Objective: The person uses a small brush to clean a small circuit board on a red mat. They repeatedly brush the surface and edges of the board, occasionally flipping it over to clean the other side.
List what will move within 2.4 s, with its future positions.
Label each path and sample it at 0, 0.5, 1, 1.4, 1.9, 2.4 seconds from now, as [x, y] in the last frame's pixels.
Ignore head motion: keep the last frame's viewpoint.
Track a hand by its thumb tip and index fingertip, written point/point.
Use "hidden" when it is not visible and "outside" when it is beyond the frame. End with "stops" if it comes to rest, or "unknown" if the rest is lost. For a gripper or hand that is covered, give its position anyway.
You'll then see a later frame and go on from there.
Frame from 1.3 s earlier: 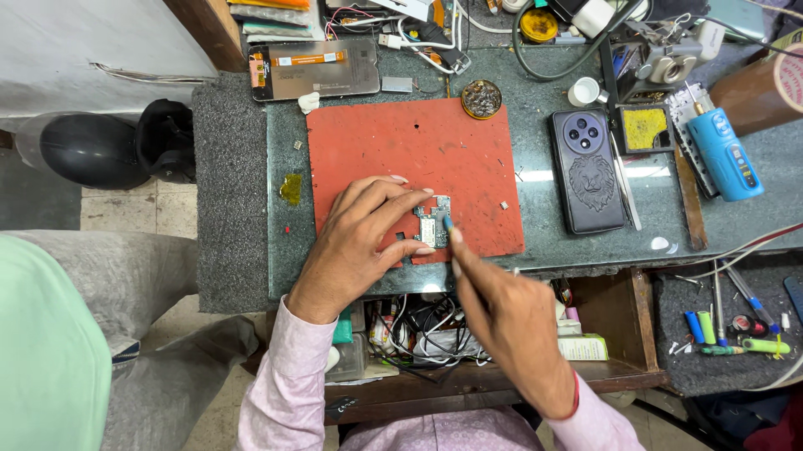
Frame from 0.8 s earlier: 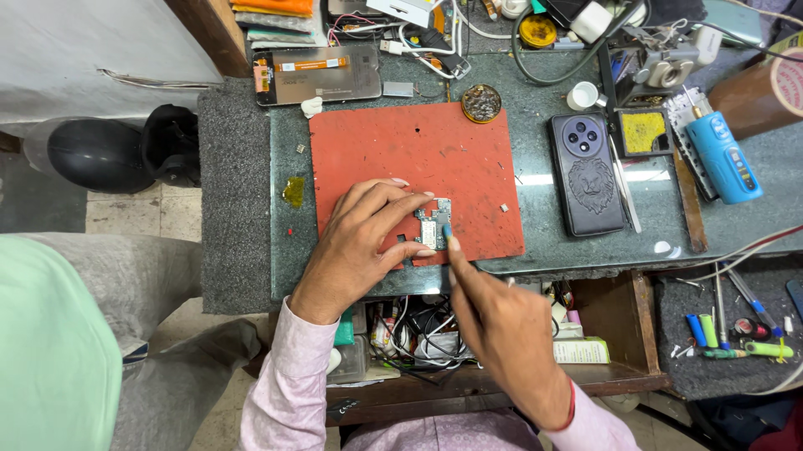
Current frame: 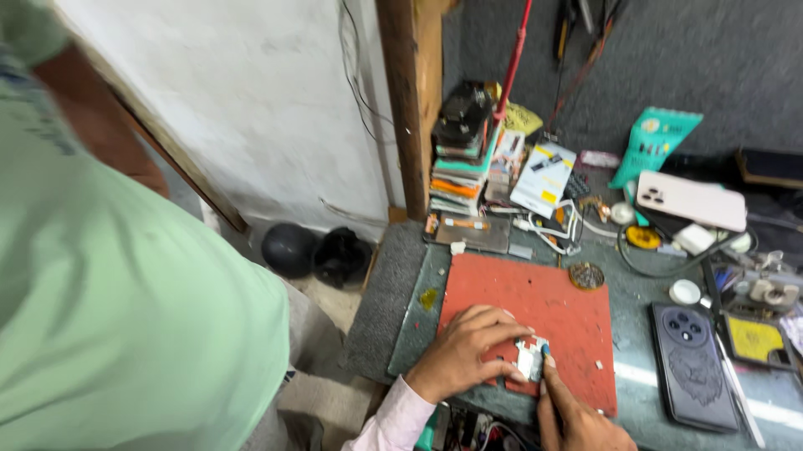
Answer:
small blue and green toothbrush: [546, 352] [567, 375] [545, 330] [531, 311] [558, 247] [546, 249]
left hand: [517, 376]/[527, 332] [532, 392]/[546, 355] [518, 344]/[532, 301] [506, 321]/[519, 277] [475, 295]/[484, 252] [472, 295]/[478, 249]
right hand: [551, 402]/[551, 363] [571, 398]/[572, 388] [537, 366]/[546, 339] [522, 349]/[527, 319] [559, 274]/[572, 252] [543, 276]/[562, 260]

